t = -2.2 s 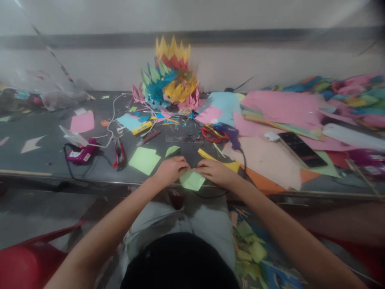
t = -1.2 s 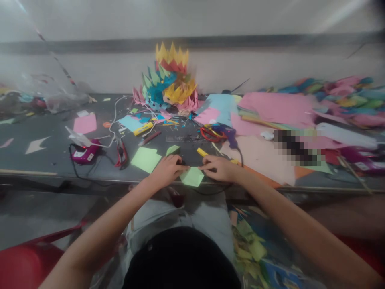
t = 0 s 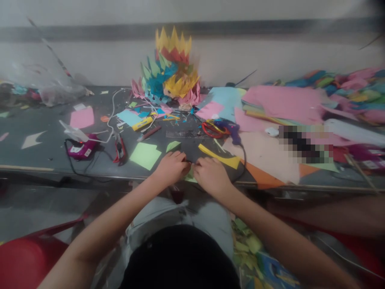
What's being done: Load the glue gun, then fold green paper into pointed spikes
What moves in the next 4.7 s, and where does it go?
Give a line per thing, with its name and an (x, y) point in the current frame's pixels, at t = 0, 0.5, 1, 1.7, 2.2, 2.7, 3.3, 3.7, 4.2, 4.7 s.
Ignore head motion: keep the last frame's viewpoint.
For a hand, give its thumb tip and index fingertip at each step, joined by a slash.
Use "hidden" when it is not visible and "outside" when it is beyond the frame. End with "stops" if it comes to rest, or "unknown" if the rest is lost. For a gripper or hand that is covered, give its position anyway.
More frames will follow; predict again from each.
light green folded paper: (191, 174) (192, 173) (189, 174) (189, 175) (187, 175) (190, 166) (192, 167) (190, 165) stops
left hand: (188, 167)/(186, 168) (186, 166)/(189, 162) (182, 166)/(177, 168) (185, 168)/(182, 172) (181, 178)/(177, 177) (184, 175)/(187, 167) (184, 172)/(187, 172) (191, 193)/(191, 175) stops
right hand: (195, 168)/(196, 171) (199, 166)/(202, 172) (194, 169)/(188, 166) (191, 168)/(186, 166) (189, 167)/(186, 166) (190, 158)/(186, 157) (190, 159)/(187, 157) (196, 158)/(187, 155) (196, 167)/(193, 170) (195, 172)/(190, 171)

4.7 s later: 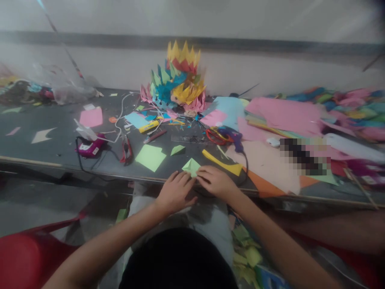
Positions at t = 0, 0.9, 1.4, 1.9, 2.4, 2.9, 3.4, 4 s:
left hand: (197, 196)/(196, 179) (183, 166)/(184, 164) (187, 172)/(184, 167) (187, 168)/(187, 169) (184, 172)/(191, 171) (183, 174)/(190, 173) (187, 178)/(190, 176) (185, 180)/(186, 179)
right hand: (198, 176)/(194, 175) (198, 167)/(196, 166) (198, 169)/(198, 167) (199, 169)/(198, 170) (203, 171)/(194, 172) (202, 176)/(192, 175) (201, 178)/(191, 177) (201, 179)/(191, 179)

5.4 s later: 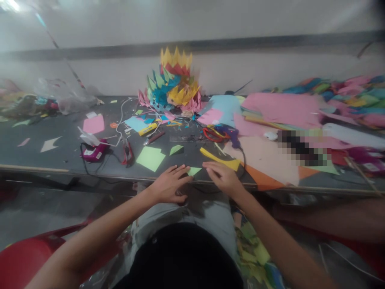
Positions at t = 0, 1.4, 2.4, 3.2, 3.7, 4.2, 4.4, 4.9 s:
light green folded paper: (192, 171) (189, 172) (190, 173) (192, 172) (186, 154) (185, 157) stops
left hand: (187, 197)/(193, 177) (185, 169)/(184, 171) (189, 184)/(191, 171) (188, 186)/(192, 174) (177, 152)/(176, 143) (148, 162)/(144, 151) (145, 160)/(142, 152) unknown
right hand: (207, 169)/(201, 166) (192, 170)/(194, 174) (196, 180)/(191, 171) (195, 183)/(192, 172) (205, 199)/(200, 191) (199, 194)/(192, 190) (199, 190)/(191, 186) (192, 184)/(184, 181)

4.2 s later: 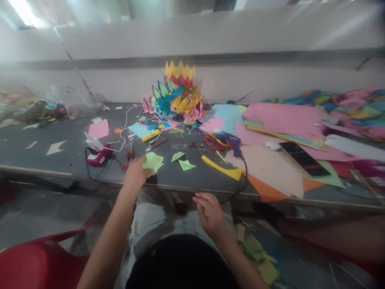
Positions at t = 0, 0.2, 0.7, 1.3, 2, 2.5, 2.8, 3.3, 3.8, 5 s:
light green paper sheet: (153, 162) (152, 163) (155, 160) (158, 156) (153, 152) (187, 168) (193, 171) (194, 175) (194, 175) (197, 177)
right hand: (200, 203)/(193, 199) (200, 199)/(193, 195) (193, 192)/(185, 189) (197, 187)/(189, 184) (198, 182)/(192, 179) (189, 171)/(189, 175) (198, 170)/(202, 173) (205, 175)/(196, 175) (205, 177)/(197, 175) (204, 181)/(195, 177)

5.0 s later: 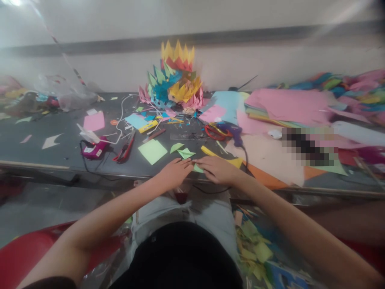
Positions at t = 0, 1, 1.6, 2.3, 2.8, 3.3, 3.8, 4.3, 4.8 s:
left hand: (185, 171)/(195, 165) (185, 174)/(188, 163) (186, 171)/(186, 174) (189, 158)/(186, 151) (189, 156)/(188, 153) (186, 161)/(184, 161) (190, 168)/(191, 166) stops
right hand: (204, 171)/(194, 168) (210, 176)/(202, 167) (201, 172)/(198, 176) (194, 164)/(194, 168) (196, 158)/(199, 164) (197, 160)/(196, 162) (199, 166)/(193, 163) stops

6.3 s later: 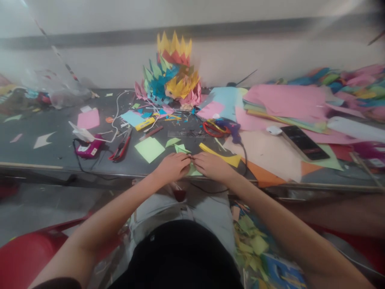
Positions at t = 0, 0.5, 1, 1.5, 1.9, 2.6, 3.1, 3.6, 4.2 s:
light green paper sheet: (193, 169) (192, 167) (193, 167) (190, 166) (190, 159) (190, 167) (189, 164) (190, 160) (190, 160)
left hand: (188, 166)/(190, 163) (190, 171)/(191, 160) (190, 175)/(191, 160) (182, 184)/(184, 167) (189, 171)/(184, 170) (184, 164)/(187, 163) (185, 166)/(188, 164) stops
right hand: (193, 165)/(191, 163) (194, 166)/(199, 170) (195, 160)/(192, 157) (192, 159)/(188, 155) (191, 176)/(189, 169) (196, 175)/(192, 175) (192, 167)/(193, 170) (193, 161)/(195, 164) (191, 160)/(196, 164)

